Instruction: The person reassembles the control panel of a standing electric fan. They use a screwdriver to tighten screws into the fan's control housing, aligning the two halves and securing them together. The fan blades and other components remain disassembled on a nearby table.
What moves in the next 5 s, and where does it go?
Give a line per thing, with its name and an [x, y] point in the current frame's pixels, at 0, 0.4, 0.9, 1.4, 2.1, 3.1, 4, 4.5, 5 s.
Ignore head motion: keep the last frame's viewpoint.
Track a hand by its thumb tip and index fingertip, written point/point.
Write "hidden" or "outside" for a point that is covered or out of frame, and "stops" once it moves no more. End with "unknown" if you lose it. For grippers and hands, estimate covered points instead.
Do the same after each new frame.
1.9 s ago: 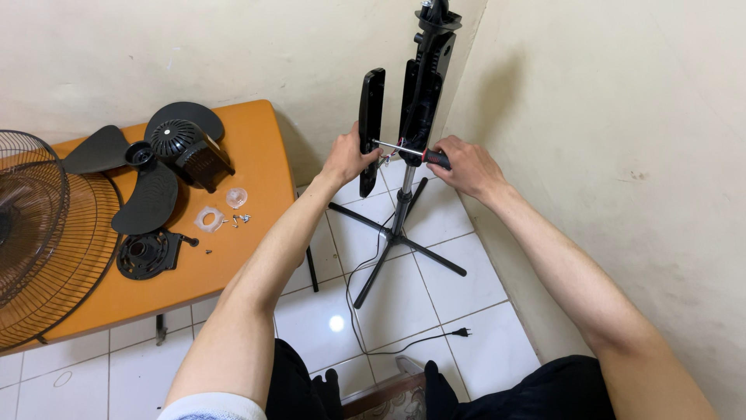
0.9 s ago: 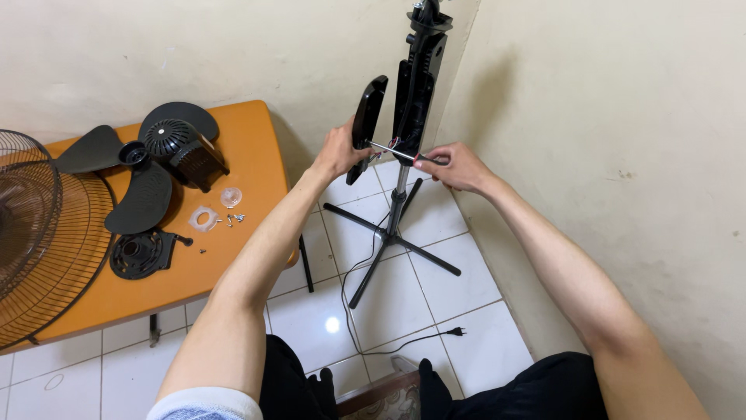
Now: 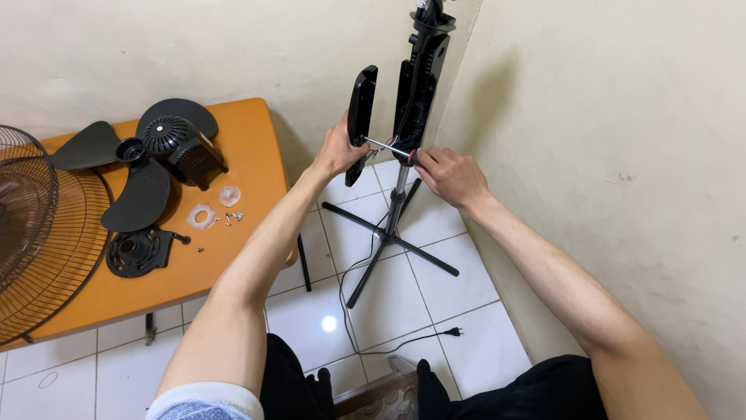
red and black screwdriver: [408, 155] [411, 158] [413, 155] [410, 160] [414, 155] [427, 166] stops
black control panel cover: [360, 125] [365, 128] [366, 126] [367, 124] [368, 125] [373, 148] [381, 155] stops
left hand: [366, 145]/[359, 112] [369, 148]/[363, 109] [369, 149]/[364, 111] [365, 146]/[365, 110] [368, 146]/[366, 112] [388, 159]/[387, 156] [394, 166]/[382, 155] [379, 161]/[377, 152] [387, 167]/[384, 153]
right hand: [418, 170]/[421, 156] [415, 170]/[419, 164] [417, 164]/[419, 166] [416, 163]/[410, 165] [420, 166]/[424, 158] [404, 175]/[409, 181] [405, 187]/[413, 188] [404, 183]/[410, 181] [409, 185]/[415, 179]

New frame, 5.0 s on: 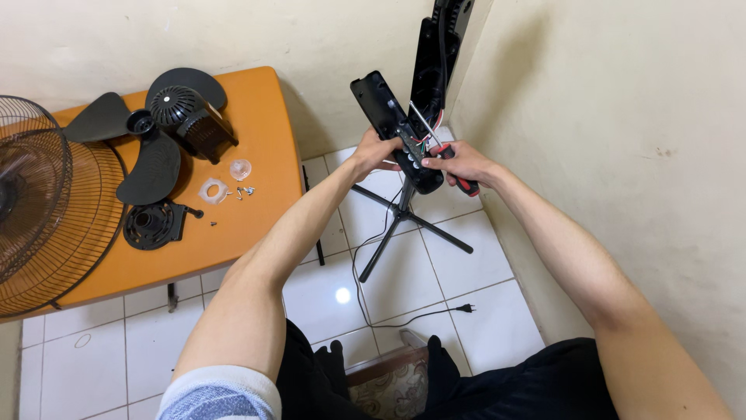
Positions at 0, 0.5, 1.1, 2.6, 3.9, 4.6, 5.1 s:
red and black screwdriver: [442, 148] [443, 150] [444, 127] [295, 169] stops
left hand: [402, 144]/[398, 130] [413, 149]/[409, 145] [391, 140]/[363, 142] [258, 186]/[260, 173] [270, 186]/[272, 184] [268, 185]/[269, 174] [268, 178]/[266, 170]
right hand: [424, 164]/[431, 157] [425, 163]/[432, 164] [431, 130]/[450, 130] [294, 185]/[299, 167] stops

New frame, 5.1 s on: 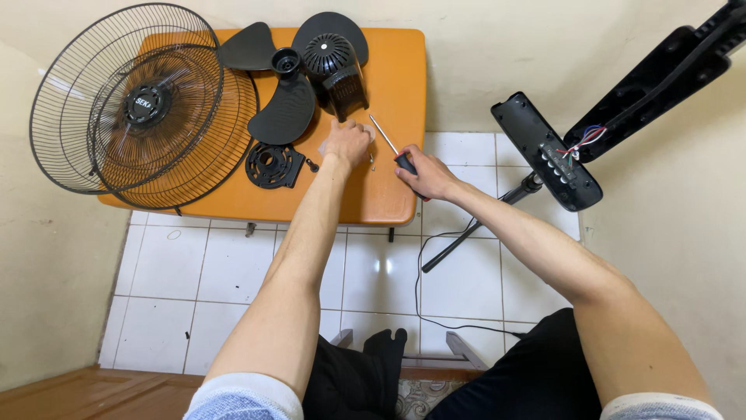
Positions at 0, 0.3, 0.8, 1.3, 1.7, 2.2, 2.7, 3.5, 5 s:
red and black screwdriver: [399, 156] [427, 146] [522, 165] [564, 168] [570, 167] [572, 166] [575, 165] [576, 167] [616, 190]
black control panel cover: [545, 152] [545, 152] [545, 152] [545, 152] [545, 152] [545, 152] [545, 152] [545, 152] [502, 109]
small silver screw: hidden hidden [492, 78] [557, 90] [572, 90] [575, 92] [576, 90] [577, 91] [552, 152]
left hand: [362, 150]/[361, 141] [388, 121]/[383, 115] [486, 82]/[488, 82] [553, 95]/[556, 93] [568, 92]/[572, 87] [570, 93]/[575, 90] [572, 93]/[577, 90] [574, 92]/[582, 90] [514, 160]/[496, 133]
right hand: [394, 170]/[400, 153] [421, 160]/[427, 139] [512, 185]/[524, 162] [555, 190]/[568, 165] [560, 186]/[575, 161] [562, 186]/[576, 162] [564, 183]/[581, 159] [562, 185]/[582, 162] [635, 213]/[631, 191]

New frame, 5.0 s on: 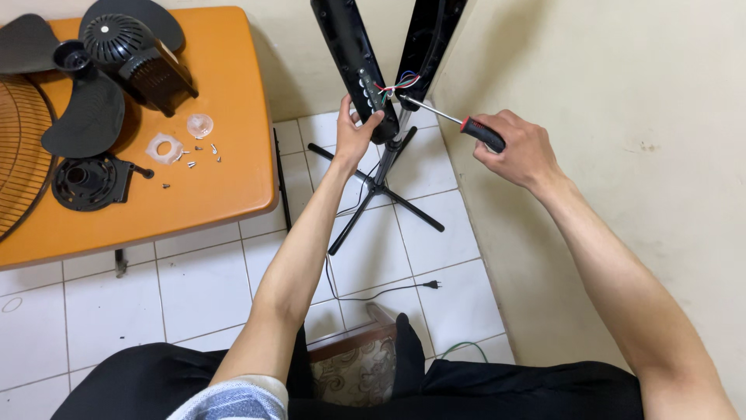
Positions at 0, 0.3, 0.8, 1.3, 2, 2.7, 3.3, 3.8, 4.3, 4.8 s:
red and black screwdriver: [462, 123] [442, 133] [441, 132] [438, 132] [439, 129] [439, 131] [439, 131] [439, 135] stops
black control panel cover: [357, 64] [359, 63] [356, 62] [358, 63] [360, 64] [366, 62] [367, 60] [370, 60] [376, 61] [379, 63]
small silver screw: [401, 96] [388, 117] [389, 117] [388, 118] [387, 120] [389, 120] hidden hidden hidden hidden
right hand: [481, 141]/[473, 120] [466, 153]/[455, 132] [465, 151]/[455, 130] [461, 151]/[451, 131] [459, 144]/[460, 129] [455, 143]/[462, 132] [452, 140]/[461, 132] [450, 142]/[456, 134] [451, 144]/[457, 139] [448, 157]/[457, 134]

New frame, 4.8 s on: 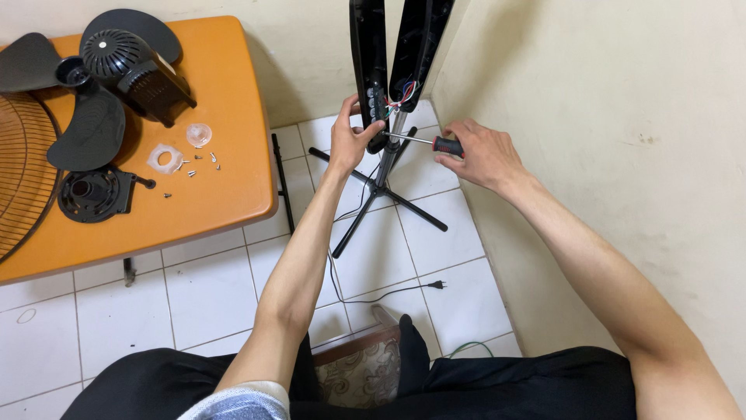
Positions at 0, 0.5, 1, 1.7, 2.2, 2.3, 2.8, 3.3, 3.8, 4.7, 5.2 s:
right hand: [440, 160]/[449, 138] [442, 158]/[449, 137] [440, 159]/[449, 137] [443, 156]/[445, 139] [441, 159]/[443, 140] [439, 153]/[443, 137] [438, 154]/[447, 141] [438, 160]/[445, 145] [434, 164]/[438, 146] [436, 152]/[442, 147] [432, 156]/[439, 152]

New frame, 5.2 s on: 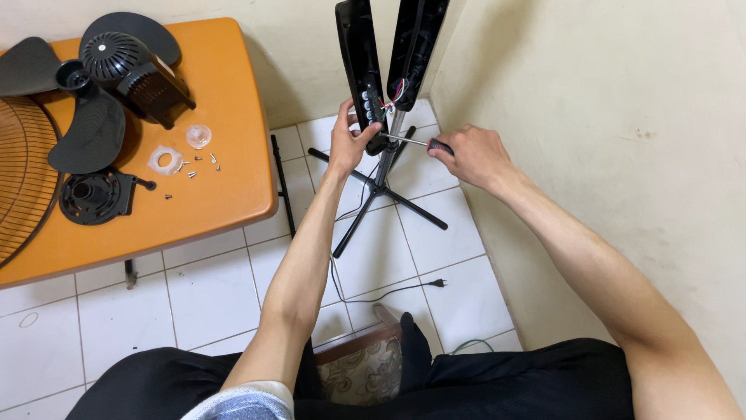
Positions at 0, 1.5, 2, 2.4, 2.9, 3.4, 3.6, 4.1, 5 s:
red and black screwdriver: [427, 144] [426, 146] [422, 151] [415, 145] [411, 143] [410, 142] [410, 144] [405, 149] [405, 150]
black control panel cover: [361, 75] [360, 79] [356, 89] [358, 87] [355, 78] stops
left hand: [379, 126]/[359, 97] [379, 128]/[358, 101] [373, 132]/[351, 102] [360, 142]/[345, 99] [356, 140]/[343, 96] [352, 137]/[339, 91] [355, 144]/[362, 108] [354, 147]/[358, 105] [352, 144]/[358, 102]
right hand: [430, 155]/[437, 151] [437, 158]/[442, 145] [429, 169]/[440, 150] [426, 155]/[427, 139] [426, 153]/[430, 142] [417, 151]/[421, 135] [424, 156]/[427, 139] [417, 166]/[420, 150] [415, 164]/[422, 153]

